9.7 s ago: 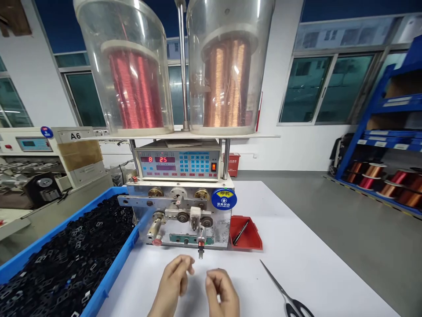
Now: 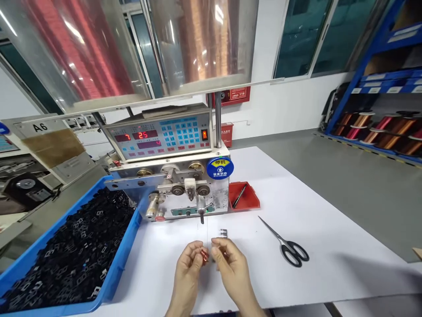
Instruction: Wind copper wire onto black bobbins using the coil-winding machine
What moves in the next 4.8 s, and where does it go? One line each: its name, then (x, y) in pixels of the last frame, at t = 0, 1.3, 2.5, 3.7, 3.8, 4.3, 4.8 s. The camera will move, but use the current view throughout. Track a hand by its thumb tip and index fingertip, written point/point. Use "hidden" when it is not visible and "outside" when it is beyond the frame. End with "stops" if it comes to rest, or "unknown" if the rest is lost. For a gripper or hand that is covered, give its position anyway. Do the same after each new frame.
black bobbin with red copper winding: (204, 255) (206, 260) (207, 264) (213, 267) (215, 266) (222, 258) (221, 258)
left hand: (201, 252)/(201, 246) (206, 261)/(206, 253) (220, 272)/(216, 269) (211, 270)/(210, 256) (211, 268)/(210, 254) (221, 255)/(223, 252) (200, 248)/(195, 234)
right hand: (210, 248)/(210, 246) (228, 256)/(224, 260) (210, 268)/(210, 264) (214, 269)/(207, 257) (216, 269)/(210, 258) (220, 263)/(220, 263) (220, 260)/(219, 257)

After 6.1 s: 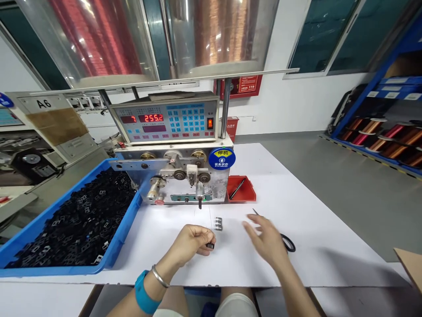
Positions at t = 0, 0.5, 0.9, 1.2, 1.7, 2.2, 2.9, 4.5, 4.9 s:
black-handled scissors: (280, 237) (277, 239) (254, 259) (249, 258) (240, 257) (236, 251) (252, 240) (254, 244) (254, 244)
black bobbin with red copper winding: (210, 245) (206, 249) (202, 253) (200, 252) (199, 255) (196, 254) (191, 251) (154, 239) (154, 239)
left hand: (216, 232)/(214, 242) (213, 236)/(211, 247) (211, 238)/(208, 249) (207, 237)/(207, 249) (208, 241)/(207, 252) (205, 240)/(205, 250) (186, 248)/(192, 247) (103, 234)/(105, 233) (155, 259)/(159, 252)
right hand: (247, 224)/(246, 220) (284, 247)/(276, 241) (258, 270)/(251, 253) unknown

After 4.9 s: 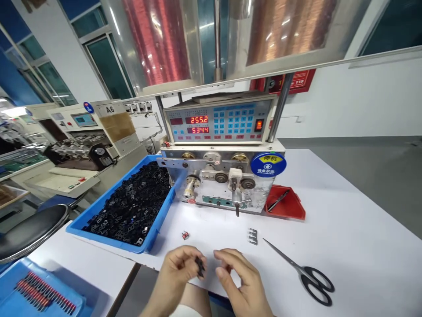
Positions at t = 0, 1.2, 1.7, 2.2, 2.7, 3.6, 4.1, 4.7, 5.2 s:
black plastic bobbin: (200, 266) (230, 279) (232, 260) (243, 222) (239, 222) (238, 219) (238, 210) stops
small metal clip: (240, 255) (240, 255) (240, 255) (240, 255) (240, 255) (247, 255) (246, 225) (239, 214) (238, 219)
left hand: (194, 258)/(195, 252) (227, 280)/(228, 275) (232, 263)/(232, 255) (243, 225)/(247, 221) (239, 225)/(242, 219) (239, 223)/(237, 217) (238, 210)/(229, 199) (235, 209)/(228, 199) (229, 209)/(225, 197)
right hand: (221, 269)/(215, 257) (242, 278)/(235, 274) (246, 241)/(238, 235) (241, 201)/(225, 200) (258, 251)/(251, 246) (249, 256)/(242, 253) (249, 230)/(247, 234) (242, 219)/(238, 230) (263, 214)/(264, 219)

